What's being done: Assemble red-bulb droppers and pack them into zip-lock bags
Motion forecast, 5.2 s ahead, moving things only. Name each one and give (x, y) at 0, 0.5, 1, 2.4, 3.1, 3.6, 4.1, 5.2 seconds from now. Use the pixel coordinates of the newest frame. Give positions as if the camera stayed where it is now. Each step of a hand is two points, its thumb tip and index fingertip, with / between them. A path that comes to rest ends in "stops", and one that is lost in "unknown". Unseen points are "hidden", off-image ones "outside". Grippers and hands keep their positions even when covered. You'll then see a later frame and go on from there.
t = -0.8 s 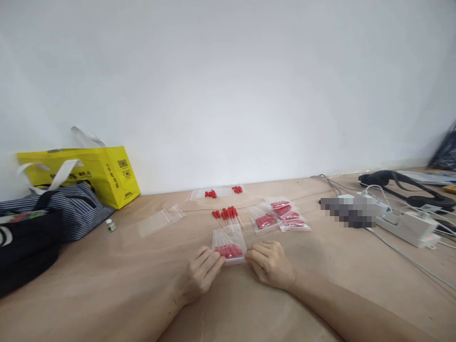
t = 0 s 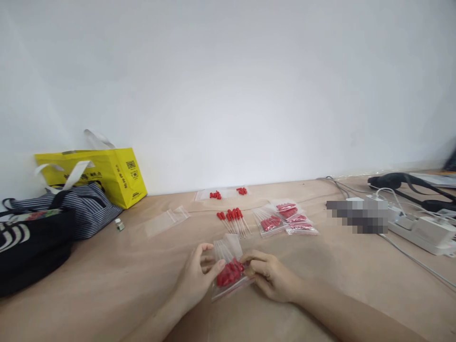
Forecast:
zip-lock bag of red droppers: (229, 267) (191, 234) (185, 232) stops
clear zip-lock bag: hidden hidden (156, 225) (216, 269) (223, 270) (231, 268) (242, 277) (240, 277)
red-bulb dropper: hidden hidden hidden (253, 203) (259, 240) (245, 255) (247, 275) (234, 273)
left hand: (220, 262)/(218, 249) (195, 244)/(200, 233) (156, 227)/(155, 232) (233, 289)/(236, 257) (240, 288)/(241, 256) (250, 284)/(248, 249) (224, 295)/(231, 264) (225, 304)/(231, 267)
right hand: (251, 277)/(247, 285) (245, 281)/(234, 276) (247, 278)/(236, 274) (247, 217)/(247, 207) (261, 232)/(267, 221) (253, 249)/(256, 248) (259, 263)/(255, 261) (237, 207)/(238, 208)

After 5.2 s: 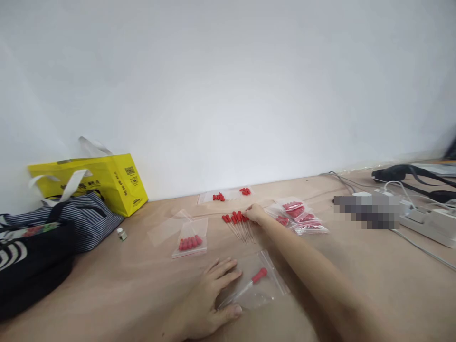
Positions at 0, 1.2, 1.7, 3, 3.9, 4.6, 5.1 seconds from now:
red-bulb dropper: (249, 225) (256, 283) (251, 283) hidden hidden hidden hidden
red-bulb dropper: hidden hidden hidden (281, 243) (254, 267) (251, 269) (251, 269)
right hand: (243, 209)/(243, 209) (269, 273)/(269, 270) (262, 231)/(263, 236) (287, 225)/(288, 232) (263, 249)/(269, 253) (266, 249)/(261, 266) (267, 260)/(282, 265)

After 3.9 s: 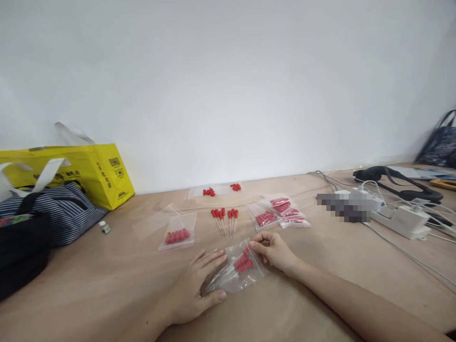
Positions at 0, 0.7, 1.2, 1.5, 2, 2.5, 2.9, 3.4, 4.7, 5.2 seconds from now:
red-bulb dropper: (235, 221) (235, 221) (235, 221) (235, 221) (237, 219) (263, 227) (265, 238) (250, 245) (235, 257) (231, 261)
right hand: (248, 243)/(254, 246) (251, 242)/(245, 258) (251, 252)/(266, 257) (248, 218)/(244, 220) (238, 220)/(237, 222) (271, 224)/(269, 227) (276, 235)/(273, 238) (258, 243)/(252, 244) (245, 244)/(247, 235) (243, 253)/(246, 240)

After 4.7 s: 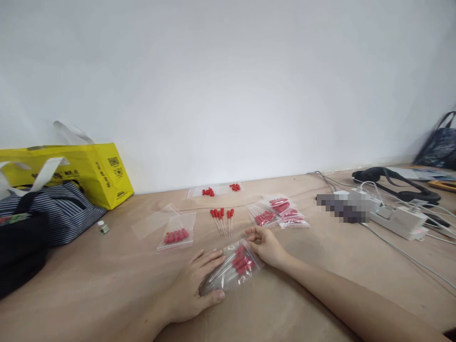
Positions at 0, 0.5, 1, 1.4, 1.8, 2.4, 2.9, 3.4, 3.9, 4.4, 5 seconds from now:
red-bulb dropper: hidden hidden (231, 221) (232, 220) (268, 223) (265, 237) (260, 239) (245, 249) (234, 255) (231, 259) hidden
right hand: (244, 244)/(246, 235) (242, 253)/(245, 240) (244, 221)/(240, 219) (230, 209)/(231, 212) (273, 203)/(274, 207) (275, 218)/(278, 226) (270, 222)/(274, 229) (255, 239)/(257, 239) (242, 240)/(245, 243) (240, 246)/(237, 255) (242, 243)/(253, 254)

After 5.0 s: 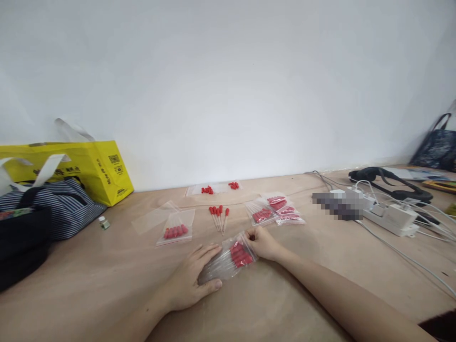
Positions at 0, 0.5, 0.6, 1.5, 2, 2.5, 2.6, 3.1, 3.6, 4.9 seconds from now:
clear zip-lock bag: (229, 259) (228, 255) (229, 255) (213, 259) (212, 250) (211, 245) (211, 245) (211, 244) (211, 245) (206, 246)
left hand: (220, 283)/(224, 249) (205, 255)/(213, 246) (206, 255)/(213, 246) (217, 295)/(229, 261) (210, 282)/(218, 267) (202, 273)/(209, 268) (202, 271)/(209, 267) (191, 264)/(204, 261) (198, 264)/(206, 262) (197, 264)/(208, 259)
right hand: (239, 239)/(249, 249) (248, 263)/(242, 233) (247, 272)/(240, 240) (238, 266)/(228, 265) (236, 255)/(227, 256) (234, 247)/(230, 250) (235, 247)/(231, 251) (237, 249)/(234, 255) (231, 252)/(229, 256) (227, 251)/(222, 256)

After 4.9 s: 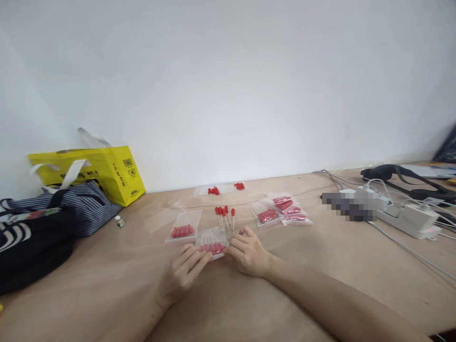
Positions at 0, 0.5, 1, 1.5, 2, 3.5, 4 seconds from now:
clear zip-lock bag: (212, 244) (212, 243) (216, 254) (188, 224) (185, 222) stops
empty clear zip-lock bag: hidden hidden (161, 217) (161, 217) (164, 215) (210, 255) (216, 253)
left hand: (204, 260)/(213, 256) (191, 261)/(206, 259) (203, 244)/(199, 237) (189, 226)/(184, 218) (166, 216)/(161, 218) (225, 273)/(225, 240) (215, 265)/(219, 241)
right hand: (232, 249)/(228, 254) (232, 247)/(233, 252) (237, 256)/(233, 259) (236, 268)/(229, 260) (236, 262)/(231, 260) (234, 281)/(224, 270) (233, 232)/(230, 240)

